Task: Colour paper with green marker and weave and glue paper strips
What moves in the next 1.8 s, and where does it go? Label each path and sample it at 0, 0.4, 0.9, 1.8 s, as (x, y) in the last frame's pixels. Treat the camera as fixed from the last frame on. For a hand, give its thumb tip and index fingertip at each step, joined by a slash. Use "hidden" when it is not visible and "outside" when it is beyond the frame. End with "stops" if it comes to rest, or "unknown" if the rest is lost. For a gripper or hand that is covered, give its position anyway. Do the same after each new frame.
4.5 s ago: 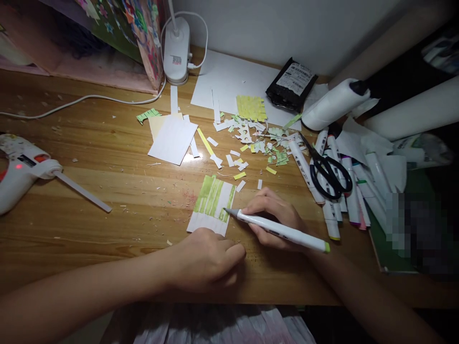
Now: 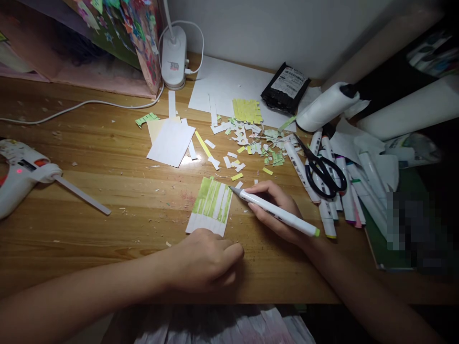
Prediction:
white marker with green end: (275, 211) (277, 215) (279, 219) (277, 221)
right hand: (251, 206)/(248, 194) (251, 209)/(247, 202) (251, 216)/(248, 209) (250, 221)/(245, 213)

